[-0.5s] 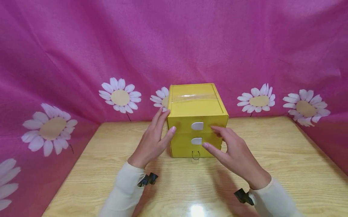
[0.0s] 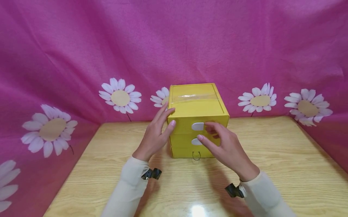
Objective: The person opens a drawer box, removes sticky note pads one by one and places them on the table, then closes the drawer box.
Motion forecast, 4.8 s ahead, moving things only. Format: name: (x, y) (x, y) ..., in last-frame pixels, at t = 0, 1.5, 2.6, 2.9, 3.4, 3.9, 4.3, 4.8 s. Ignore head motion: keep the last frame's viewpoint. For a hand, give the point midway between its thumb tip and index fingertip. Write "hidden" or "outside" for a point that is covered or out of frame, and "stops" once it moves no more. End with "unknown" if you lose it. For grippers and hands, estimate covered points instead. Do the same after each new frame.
right hand: (202, 131) (204, 123) (204, 125) (204, 126) (206, 127) (206, 130) (206, 132) (207, 135)

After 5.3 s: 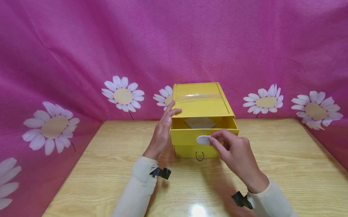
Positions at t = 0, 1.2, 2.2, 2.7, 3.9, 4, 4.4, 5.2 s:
yellow drawer with white tab handle: (204, 133) (205, 136) (205, 139) (205, 141) stops
right hand: (211, 139) (212, 145) (213, 151) (213, 155) (217, 158) (219, 158) (222, 150) (206, 135)

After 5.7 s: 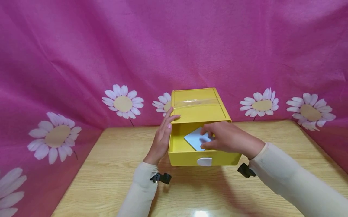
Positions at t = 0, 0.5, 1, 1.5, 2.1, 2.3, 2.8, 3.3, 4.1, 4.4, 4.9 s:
light blue sticky note pad: (199, 139) (199, 139) (199, 139) (199, 138) (200, 136) (199, 137) (198, 138) (202, 135) (217, 131) (227, 131) (244, 129)
right hand: (202, 141) (203, 144) (200, 141) (202, 143) (204, 142) (202, 140) (201, 139) (205, 136) (218, 133) (226, 133) (243, 130)

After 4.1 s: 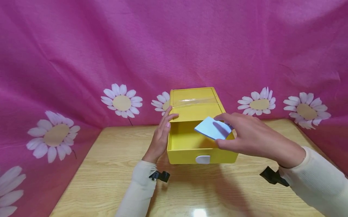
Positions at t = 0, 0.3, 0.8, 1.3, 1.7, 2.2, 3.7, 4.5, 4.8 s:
light blue sticky note pad: (214, 129) (223, 129) (240, 127) (252, 130) (254, 135) (258, 140) (264, 147) (266, 150) (267, 151)
right hand: (215, 131) (224, 131) (240, 128) (250, 130) (252, 136) (255, 140) (263, 147) (265, 151) (264, 153)

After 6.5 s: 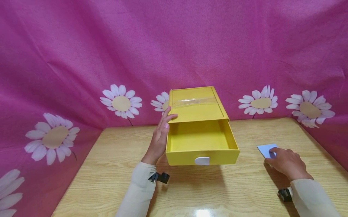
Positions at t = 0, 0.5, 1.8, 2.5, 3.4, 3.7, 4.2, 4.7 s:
right hand: (267, 154) (267, 151) (247, 133) (242, 130) (231, 143) (223, 150) (213, 157) (207, 160)

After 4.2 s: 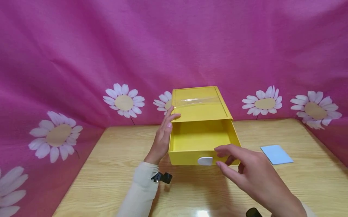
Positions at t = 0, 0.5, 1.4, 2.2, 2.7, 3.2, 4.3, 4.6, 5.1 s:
yellow drawer with white tab handle: (204, 145) (204, 146) (204, 147) (204, 142) (203, 139) (203, 135) (202, 131) stops
right hand: (216, 158) (211, 161) (210, 161) (210, 152) (210, 145) (208, 140) (207, 133) stops

